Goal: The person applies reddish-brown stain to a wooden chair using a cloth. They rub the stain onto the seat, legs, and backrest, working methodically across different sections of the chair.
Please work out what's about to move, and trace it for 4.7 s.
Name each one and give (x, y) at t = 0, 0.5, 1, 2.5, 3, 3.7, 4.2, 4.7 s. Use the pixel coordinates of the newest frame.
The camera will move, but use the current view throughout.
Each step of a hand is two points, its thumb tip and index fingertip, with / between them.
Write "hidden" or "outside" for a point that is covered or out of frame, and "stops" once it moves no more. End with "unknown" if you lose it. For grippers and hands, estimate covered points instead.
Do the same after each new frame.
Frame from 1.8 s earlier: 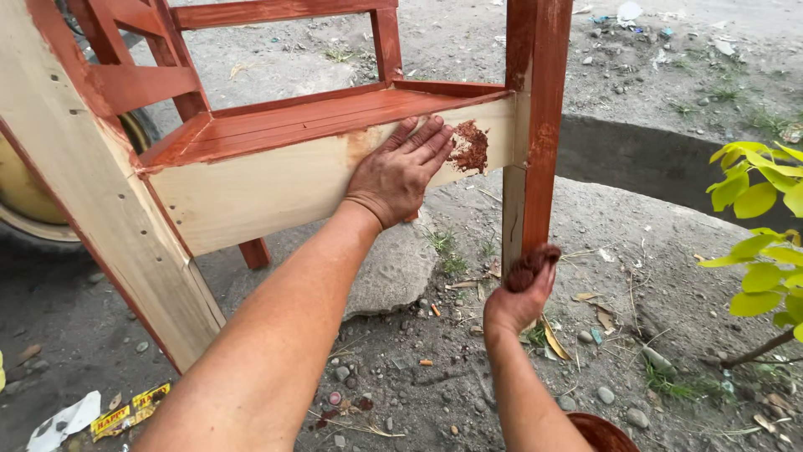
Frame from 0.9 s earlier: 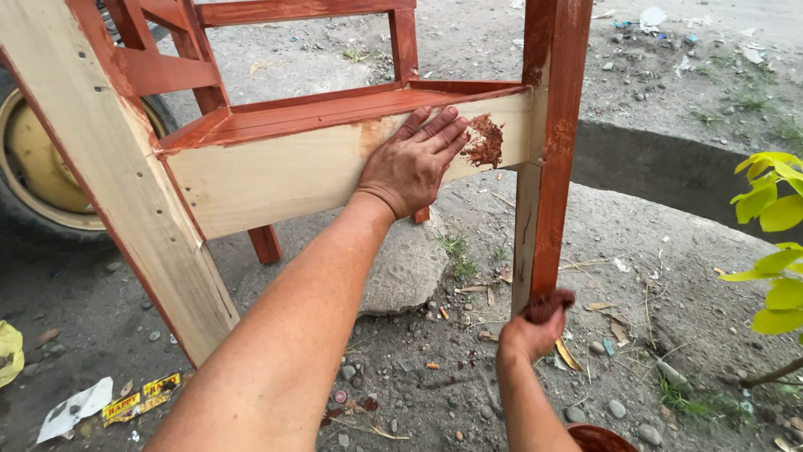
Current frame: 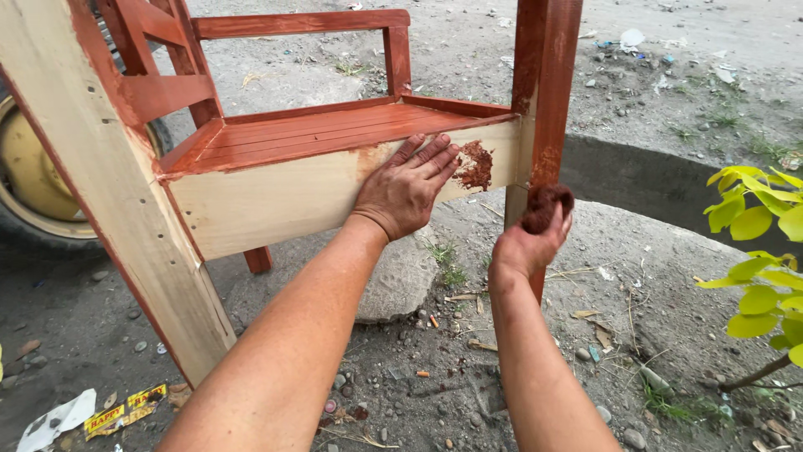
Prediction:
stain-soaked reddish-brown cloth: (547, 207) (527, 339) (527, 346) (512, 157) (498, 198) (504, 213) (492, 163) (503, 127)
right hand: (561, 211)/(571, 201) (509, 342)/(530, 333) (510, 340)/(526, 341) (502, 178)/(512, 151) (490, 212)/(505, 189) (498, 223)/(519, 206) (487, 171)/(502, 145) (503, 125)/(512, 115)

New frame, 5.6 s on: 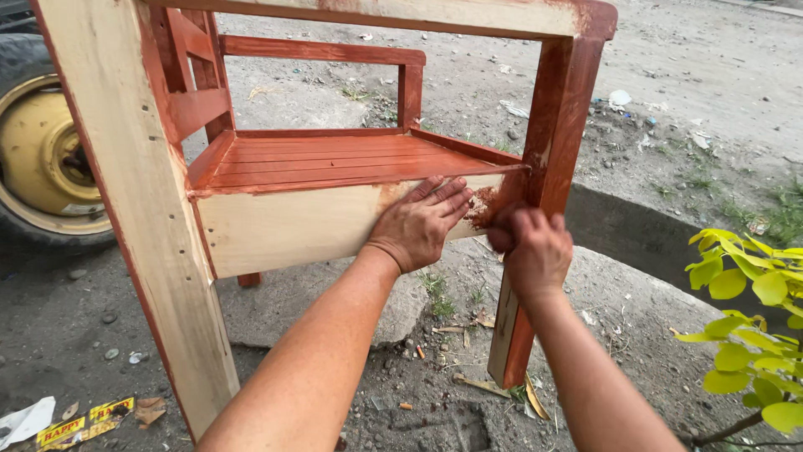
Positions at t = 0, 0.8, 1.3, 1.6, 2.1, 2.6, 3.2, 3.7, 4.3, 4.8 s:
stain-soaked reddish-brown cloth: (504, 231) (488, 301) (487, 276) (476, 249) (499, 251) (499, 266) (487, 275) (488, 289) (495, 243) (492, 289)
right hand: (500, 231)/(509, 222) (504, 310)/(494, 276) (510, 257)/(497, 253) (484, 232)/(472, 230) (493, 246)/(499, 234) (483, 287)/(505, 263) (485, 301)/(496, 276) (479, 312)/(489, 281) (496, 264)/(504, 253) (507, 328)/(499, 311)

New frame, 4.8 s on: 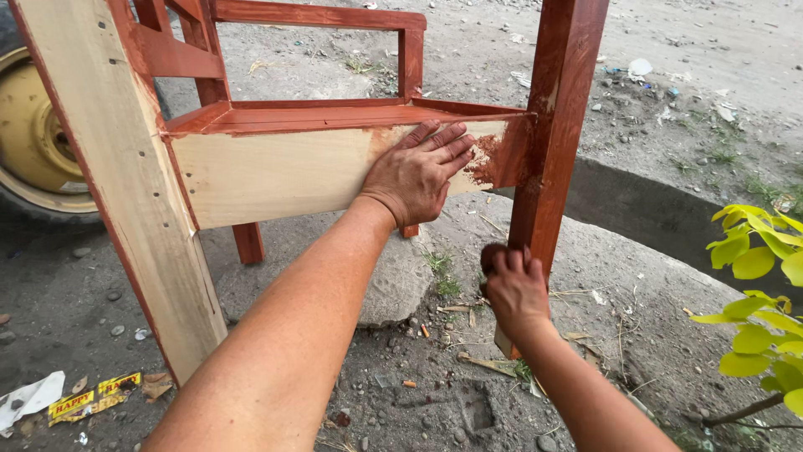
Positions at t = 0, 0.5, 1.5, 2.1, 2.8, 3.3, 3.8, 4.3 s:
stain-soaked reddish-brown cloth: (493, 260) (480, 338) (482, 316) (502, 356) (528, 323) (527, 325) (565, 137) (516, 153)
left hand: (443, 182)/(469, 152) (439, 178)/(466, 152) (444, 181)/(467, 154) (443, 179)/(466, 154) (443, 180)/(468, 156) (440, 185)/(464, 157) (440, 187)/(468, 163) (406, 202)/(431, 176)
right hand: (508, 299)/(500, 283) (494, 370)/(491, 356) (496, 348)/(491, 334) (494, 378)/(497, 371) (520, 343)/(535, 316) (515, 316)/(534, 313) (537, 139)/(567, 120) (515, 167)/(531, 145)

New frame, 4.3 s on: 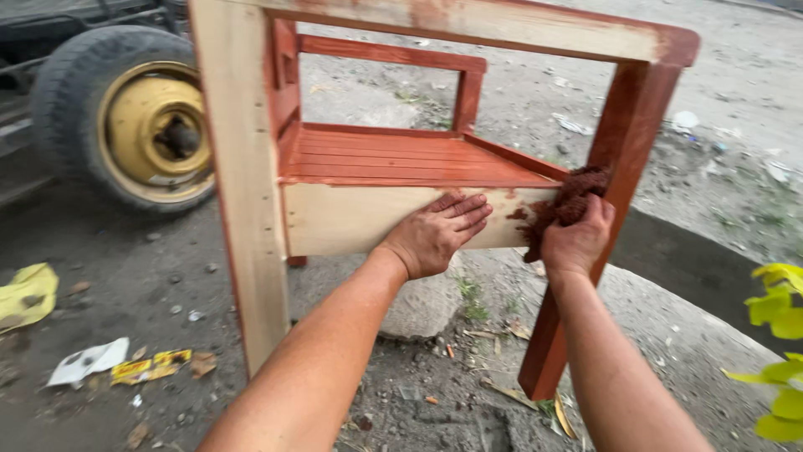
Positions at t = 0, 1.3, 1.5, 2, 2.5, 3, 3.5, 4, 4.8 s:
stain-soaked reddish-brown cloth: (565, 205) (367, 168) (375, 155) (335, 200) (335, 246) (326, 251) (330, 252) (323, 286) (317, 322)
left hand: (456, 243)/(482, 221) (327, 147)/(324, 94) (324, 199)/(327, 148) (304, 192)/(302, 145) (302, 203)/(304, 157) (305, 200)/(305, 150) (308, 201)/(305, 149) (303, 199)/(304, 147) (291, 188)/(303, 135)
right hand: (562, 218)/(580, 199) (360, 191)/(363, 169) (367, 183)/(369, 158) (329, 225)/(330, 201) (331, 253)/(323, 245) (320, 244)/(313, 236) (318, 246)/(313, 241) (318, 271)/(312, 259) (315, 329)/(309, 316)

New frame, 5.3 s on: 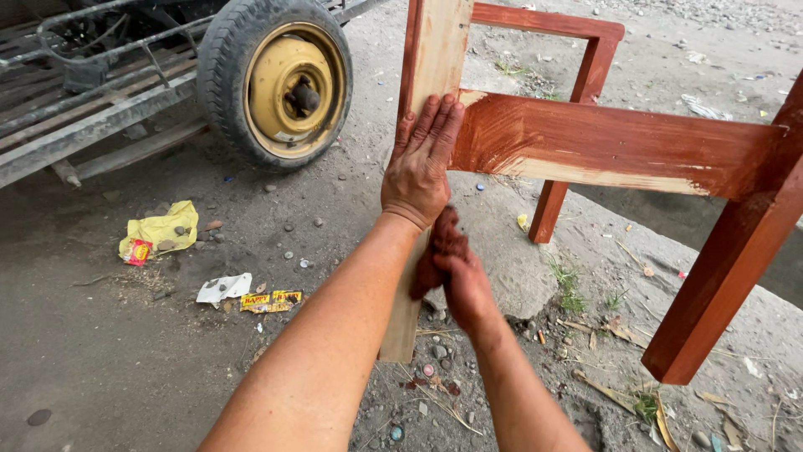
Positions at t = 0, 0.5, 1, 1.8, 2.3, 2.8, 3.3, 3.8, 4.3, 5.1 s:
stain-soaked reddish-brown cloth: (438, 251) (434, 280) (433, 268) (457, 219) (422, 330) (416, 366) (416, 367) (442, 250) (430, 299) (436, 270)
left hand: (432, 155)/(457, 103) (431, 167)/(455, 114) (435, 170)/(456, 114) (445, 169)/(456, 118) (431, 162)/(458, 114) (432, 166)/(458, 115) (432, 165)/(458, 117) (440, 167)/(457, 117) (433, 157)/(460, 109) (436, 158)/(460, 109)
right hand: (442, 261)/(437, 233) (448, 252)/(423, 247) (432, 271)/(440, 242) (455, 202)/(446, 188) (427, 321)/(424, 309) (418, 348)/(420, 337) (418, 348)/(416, 343) (446, 221)/(445, 222) (435, 281)/(434, 282) (443, 252)/(441, 251)

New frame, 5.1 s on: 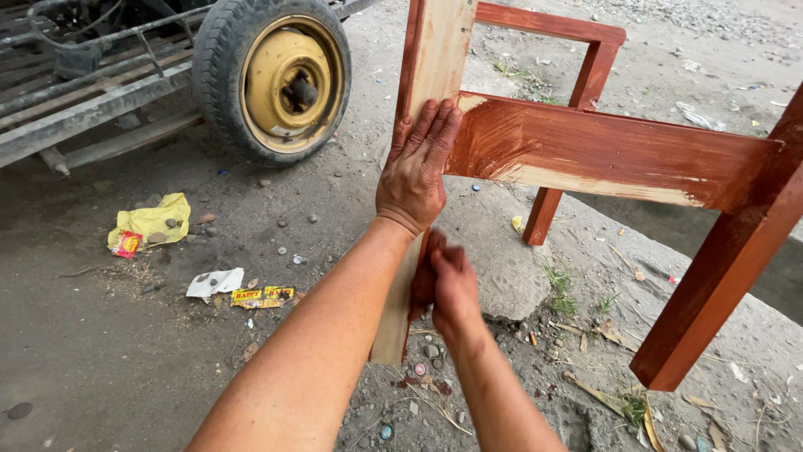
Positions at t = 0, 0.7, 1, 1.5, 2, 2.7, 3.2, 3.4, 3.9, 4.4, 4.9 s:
stain-soaked reddish-brown cloth: (428, 270) (410, 354) (427, 270) (428, 268) (425, 284) (424, 264) (393, 357) (408, 308) (397, 360) (410, 303) (392, 370)
right hand: (435, 252)/(434, 250) (415, 333)/(413, 323) (434, 252)/(432, 252) (434, 257)/(431, 254) (413, 316)/(421, 291) (406, 295)/(399, 272) (394, 386)/(379, 350) (404, 335)/(393, 320) (387, 399)/(372, 366) (408, 326)/(399, 310) (393, 403)/(383, 373)

